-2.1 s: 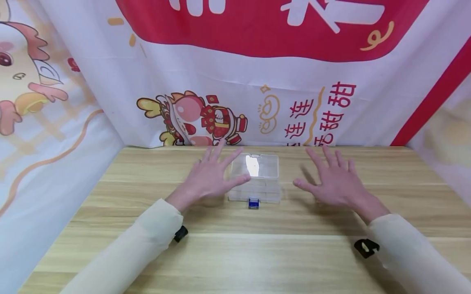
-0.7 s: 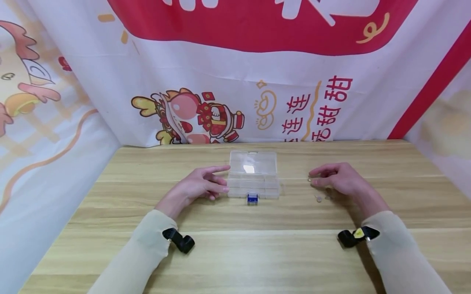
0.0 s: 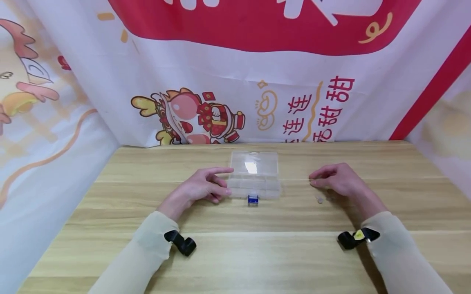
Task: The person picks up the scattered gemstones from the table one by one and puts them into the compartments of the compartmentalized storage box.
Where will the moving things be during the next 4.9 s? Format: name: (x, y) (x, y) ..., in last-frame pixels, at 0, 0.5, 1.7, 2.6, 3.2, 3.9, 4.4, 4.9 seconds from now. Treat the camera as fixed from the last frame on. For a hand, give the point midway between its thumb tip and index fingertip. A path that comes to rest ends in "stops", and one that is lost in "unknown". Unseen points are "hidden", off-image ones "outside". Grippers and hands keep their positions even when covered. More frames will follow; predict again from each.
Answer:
small clear gemstone: (310, 180) (310, 180) (303, 170) (290, 168) (284, 170) (278, 178) (273, 181) (274, 181)
right hand: (305, 180) (305, 179) (300, 169) (286, 167) (281, 169) (275, 177) (271, 180) (272, 180)

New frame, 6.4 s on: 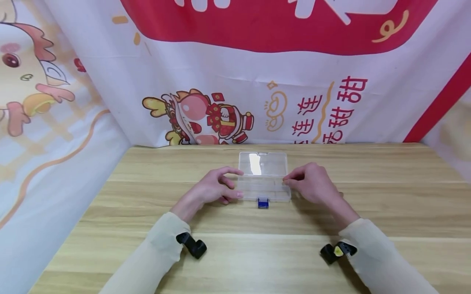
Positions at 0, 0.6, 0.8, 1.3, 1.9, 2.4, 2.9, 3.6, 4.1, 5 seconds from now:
small yellow gemstone: hidden hidden hidden hidden hidden hidden (332, 183) (331, 184) (331, 181) (319, 168)
right hand: (281, 182) (281, 182) (281, 182) (282, 180) (303, 169) (318, 173) (328, 181) (328, 185) (326, 179) (315, 167)

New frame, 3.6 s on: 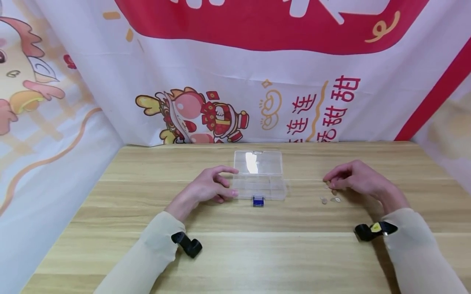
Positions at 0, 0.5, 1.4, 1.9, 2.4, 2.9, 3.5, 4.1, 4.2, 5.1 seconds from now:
small yellow gemstone: (325, 182) (325, 179) (313, 167) (308, 167) (297, 170) (287, 168) (275, 168) (269, 176) (268, 177) (267, 181)
right hand: (322, 183) (320, 177) (309, 165) (304, 165) (294, 167) (283, 166) (272, 168) (266, 176) (265, 177) (264, 180)

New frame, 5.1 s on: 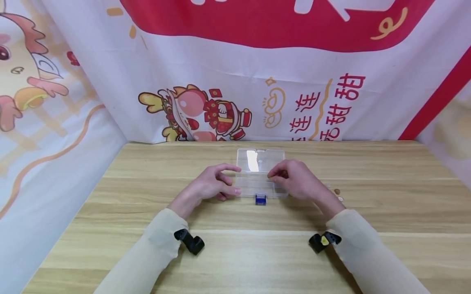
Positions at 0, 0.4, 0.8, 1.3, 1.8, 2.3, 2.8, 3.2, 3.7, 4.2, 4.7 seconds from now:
right hand: (266, 179) (266, 179) (267, 178) (267, 179) (267, 177) (276, 173) (300, 165) (320, 171) (322, 182) stops

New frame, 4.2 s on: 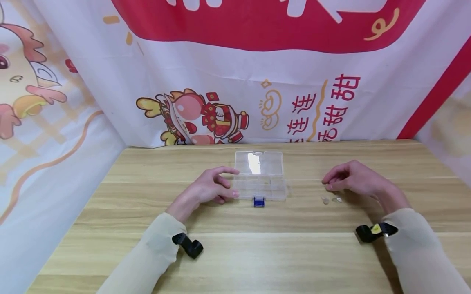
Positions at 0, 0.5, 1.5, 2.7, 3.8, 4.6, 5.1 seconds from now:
small pale translucent gemstone: (325, 185) (324, 185) (324, 185) (305, 169) (282, 168) (263, 171) (257, 177)
right hand: (319, 185) (318, 185) (318, 185) (300, 170) (278, 170) (260, 172) (254, 178)

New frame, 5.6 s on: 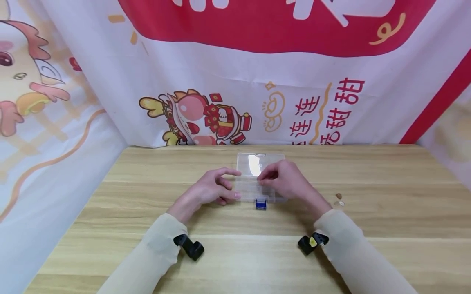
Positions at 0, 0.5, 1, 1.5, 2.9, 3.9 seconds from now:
right hand: (255, 181) (255, 183) (255, 184) (255, 183) (255, 182) (294, 166)

